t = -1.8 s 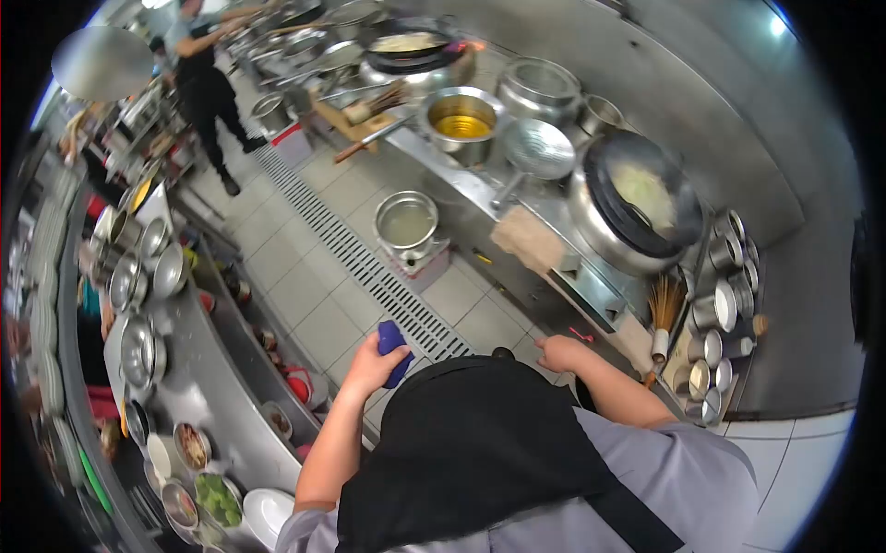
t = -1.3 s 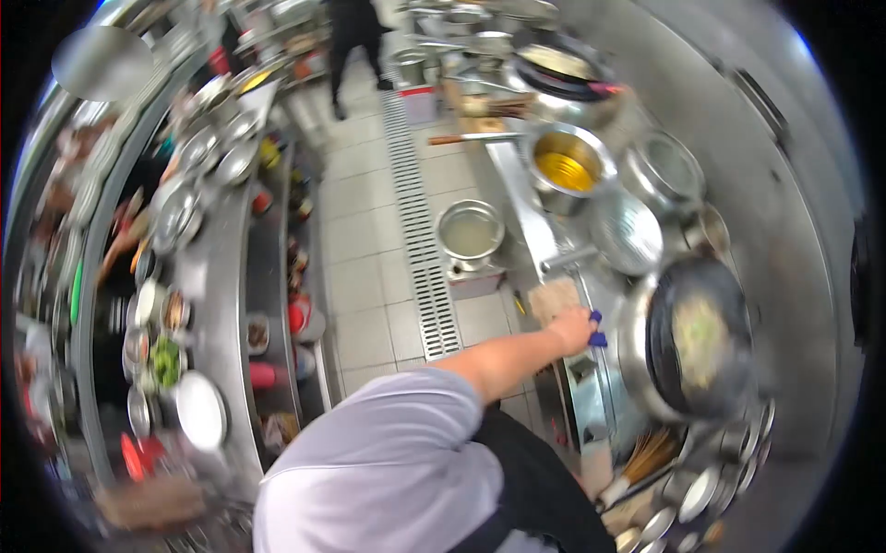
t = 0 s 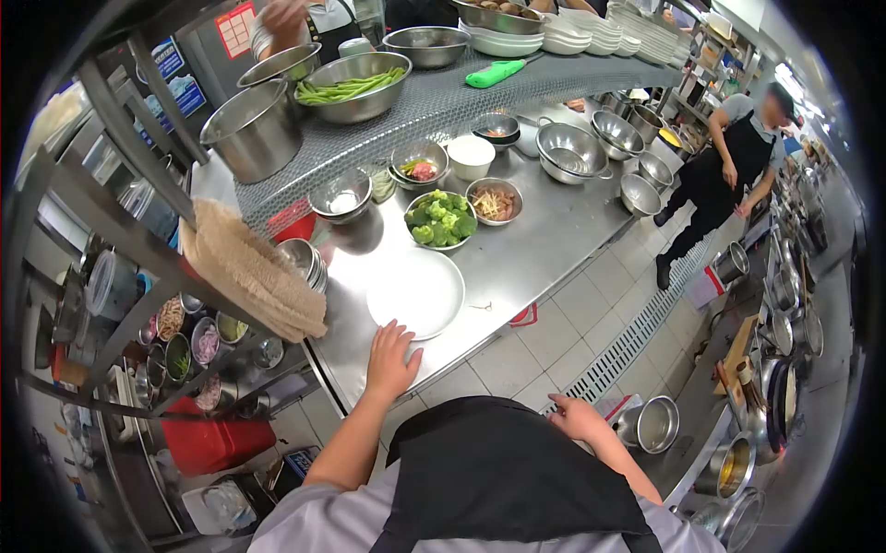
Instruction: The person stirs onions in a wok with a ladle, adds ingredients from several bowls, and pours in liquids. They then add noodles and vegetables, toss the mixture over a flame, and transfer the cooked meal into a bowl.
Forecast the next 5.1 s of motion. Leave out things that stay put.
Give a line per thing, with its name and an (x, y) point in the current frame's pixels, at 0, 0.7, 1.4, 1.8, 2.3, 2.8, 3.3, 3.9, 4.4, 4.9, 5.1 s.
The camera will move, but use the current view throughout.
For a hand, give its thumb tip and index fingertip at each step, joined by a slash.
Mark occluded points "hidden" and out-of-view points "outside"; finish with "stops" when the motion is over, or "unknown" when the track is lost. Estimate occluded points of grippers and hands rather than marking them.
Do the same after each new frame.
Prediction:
steel bowl of meat with ginger strips: (493, 202) (493, 202) (493, 201) (517, 225) (480, 258) (340, 369) (329, 394) (259, 375) (251, 370) (269, 381) (271, 383)
left hand: (418, 350)/(410, 335) (425, 335)/(415, 326) (434, 294)/(426, 289) (381, 317)/(371, 314) (231, 339)/(225, 336) (255, 340)/(250, 327) (250, 325)/(241, 326) (217, 321)/(223, 324) (209, 312)/(217, 311) (179, 322)/(179, 318) (148, 350)/(149, 349)
right hand: (551, 415)/(552, 394) (532, 257)/(526, 259) (520, 225)/(517, 213) (535, 247)/(540, 241) (514, 287)/(514, 275) (376, 405)/(373, 386) (360, 420)/(362, 405) (273, 403)/(275, 388) (264, 400)/(263, 385) (277, 410)/(280, 399) (279, 414)/(282, 403)

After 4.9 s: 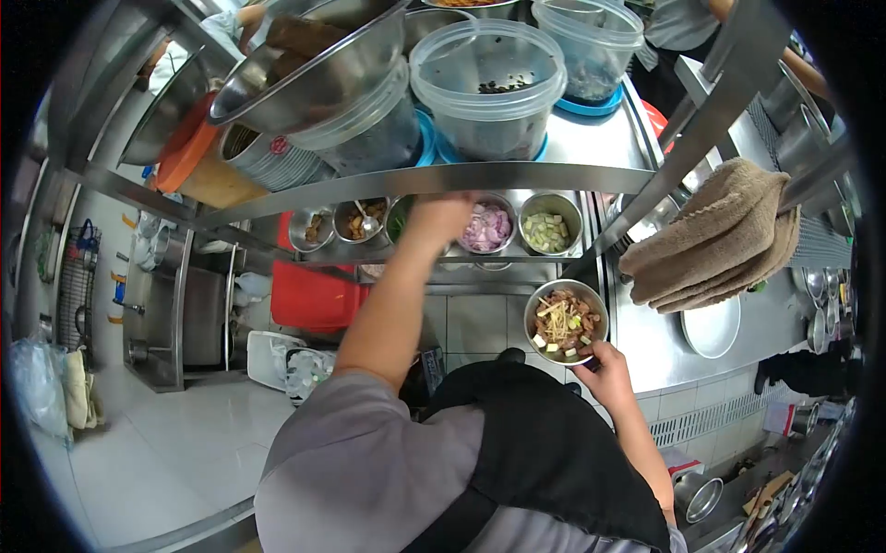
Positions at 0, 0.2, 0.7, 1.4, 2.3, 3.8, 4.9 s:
steel bowl of meat with ginger strips: (566, 322) (566, 326) (551, 332) (521, 312) (672, 386) (763, 317) (763, 317)
left hand: (479, 189)/(470, 180) (361, 188)/(357, 185) (382, 206)/(383, 199) (420, 232)/(421, 224) (700, 322)/(713, 238) (558, 342)/(538, 325) (359, 229)/(357, 222)
right hand: (573, 366)/(585, 355) (573, 371)/(583, 360) (561, 377)/(570, 364) (539, 360)/(547, 339) (655, 429)/(666, 424) (769, 220)/(766, 217) (678, 369)/(679, 371)

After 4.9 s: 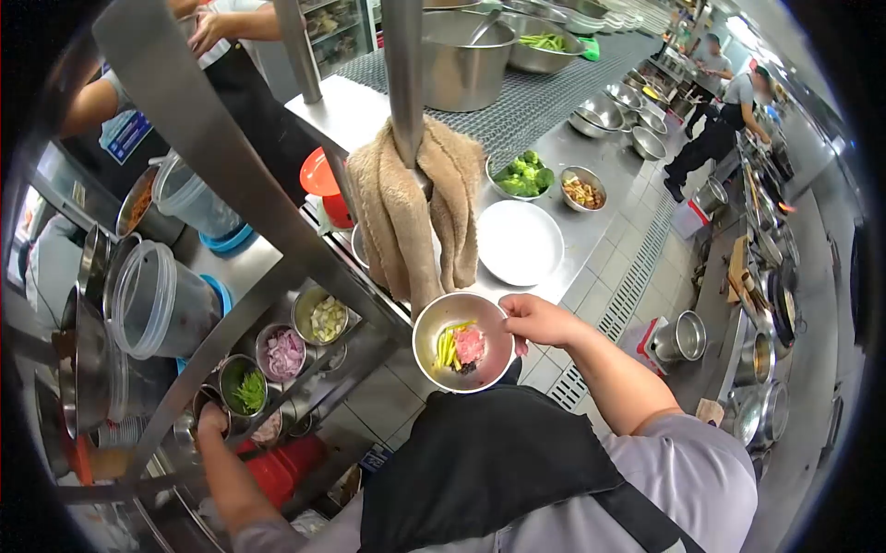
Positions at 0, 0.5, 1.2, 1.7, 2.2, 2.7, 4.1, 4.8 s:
steel bowl of minced meat and yellow-green peppers: (462, 341) (425, 355) (422, 369) (560, 288) (633, 235) (632, 215) (496, 316) (415, 371)
left hand: (223, 418)/(218, 413) (198, 418)/(197, 417) (204, 416)/(194, 412) (503, 340)/(503, 320) (576, 181)/(575, 180) (583, 167)/(576, 164) (309, 436)/(300, 443) (212, 404)/(215, 404)
right hand: (507, 328)/(510, 327) (461, 339)/(467, 340) (456, 348)/(461, 349) (590, 281)/(593, 283) (654, 240)/(653, 242) (651, 221)/(652, 222) (527, 290)/(526, 293) (446, 352)/(453, 354)

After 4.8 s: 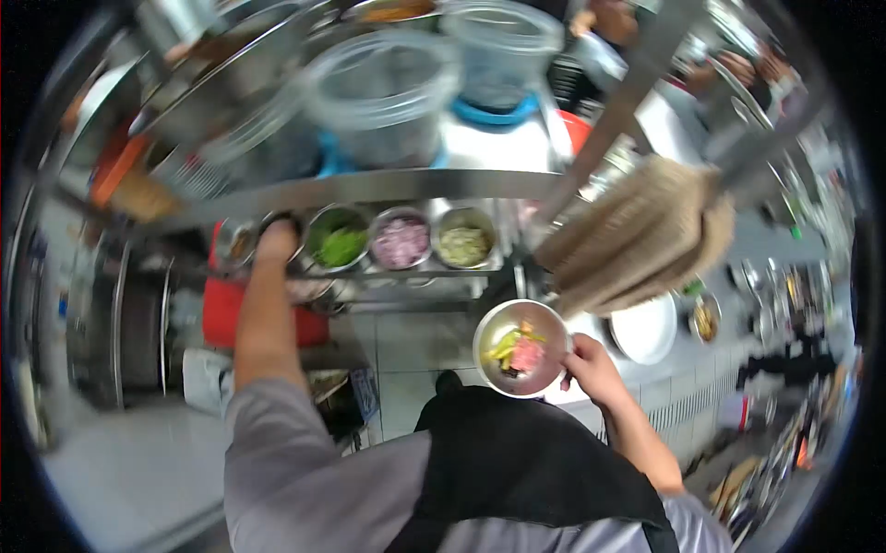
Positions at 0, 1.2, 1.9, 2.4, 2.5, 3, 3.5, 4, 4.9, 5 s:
steel bowl of minced meat and yellow-green peppers: (522, 348) (595, 360) hidden hidden hidden hidden hidden hidden hidden hidden
steel bowl of pink meat with carrot and pepper strips: hidden hidden hidden hidden hidden (743, 254) (648, 326) (543, 358) (460, 338) (447, 327)
left hand: (289, 228)/(290, 229) (395, 309)/(393, 292) (560, 347)/(559, 326) (569, 364)/(555, 351) (566, 370)/(550, 358) (501, 356)/(487, 348) (322, 324)/(314, 324) (287, 246)/(286, 249) (279, 235)/(284, 233) (304, 243)/(310, 237)
right hand: (560, 355)/(562, 360) (626, 370)/(625, 374) (712, 221)/(705, 224) (727, 222)/(725, 221) (720, 217)/(716, 215) (754, 263)/(757, 261) (677, 381)/(684, 362) (575, 408)/(579, 386) (498, 378)/(496, 357) (485, 368)/(484, 346)

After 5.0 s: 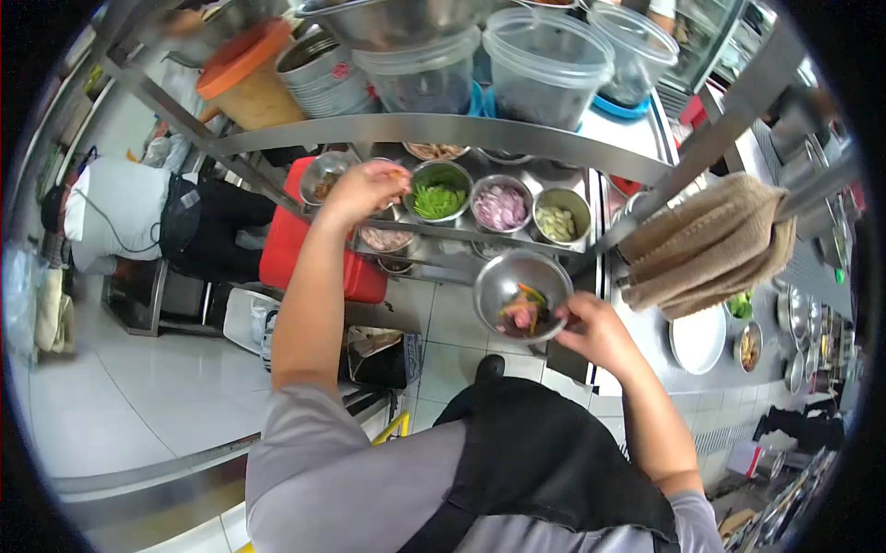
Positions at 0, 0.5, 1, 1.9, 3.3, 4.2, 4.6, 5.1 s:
steel bowl of pink meat with carrot and pepper strips: (523, 296) (526, 279) (553, 307) (657, 366) (777, 265) hidden hidden hidden
beige towel: (709, 246) (709, 246) (709, 246) (709, 246) (709, 246) (706, 287) (722, 303) (691, 278)
left hand: (405, 184)/(410, 181) (501, 242)/(517, 228) (367, 184)/(370, 180) (647, 349)/(650, 343) (781, 280)/(776, 259) (725, 282)/(705, 260) (708, 337)/(705, 309) (685, 367)/(672, 324)
right hand: (560, 337)/(563, 316) (557, 323)/(562, 305) (583, 354)/(590, 334) (653, 411)/(667, 394) (777, 251)/(774, 250) (784, 289)/(779, 276) (738, 357)/(719, 311) (704, 338)/(684, 325)

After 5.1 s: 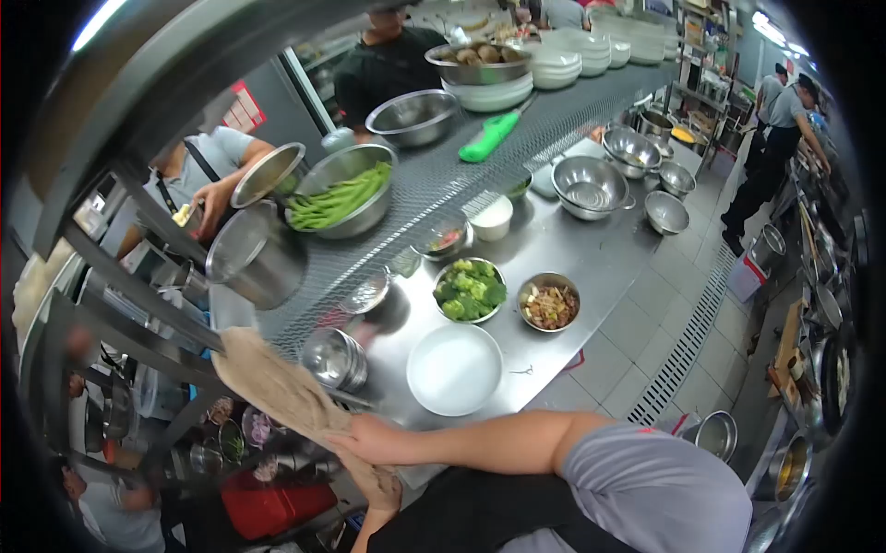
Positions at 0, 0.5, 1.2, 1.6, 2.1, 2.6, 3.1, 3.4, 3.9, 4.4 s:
left hand: (378, 449)/(342, 430) (319, 439)/(301, 410) (294, 470)/(293, 446) (302, 479)/(314, 470) (350, 491)/(357, 461) (379, 497)/(360, 465) (318, 460)/(311, 428) (317, 439)/(323, 421) (303, 437)/(331, 433) (334, 437)/(350, 429)
right hand: (329, 435)/(339, 428) (353, 463)/(344, 455) (325, 478)/(330, 469) (341, 464)/(353, 450) (322, 475)/(336, 472) (335, 471)/(338, 456) (334, 482)/(344, 471) (343, 482)/(354, 481) (354, 488)/(364, 490) (355, 478)/(368, 472)

